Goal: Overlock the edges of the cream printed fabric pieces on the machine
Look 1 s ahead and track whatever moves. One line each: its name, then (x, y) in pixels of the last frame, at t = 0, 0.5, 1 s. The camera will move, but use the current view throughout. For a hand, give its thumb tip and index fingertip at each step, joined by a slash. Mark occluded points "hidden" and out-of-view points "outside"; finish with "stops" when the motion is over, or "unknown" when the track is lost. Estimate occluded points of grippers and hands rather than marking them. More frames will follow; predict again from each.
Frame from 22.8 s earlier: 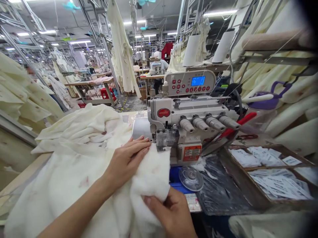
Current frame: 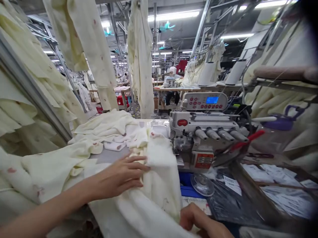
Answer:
cream printed fabric piece: (142, 198) (146, 203) (141, 190)
left hand: (144, 186)/(145, 189) (130, 199)/(140, 200) (150, 149)/(149, 139)

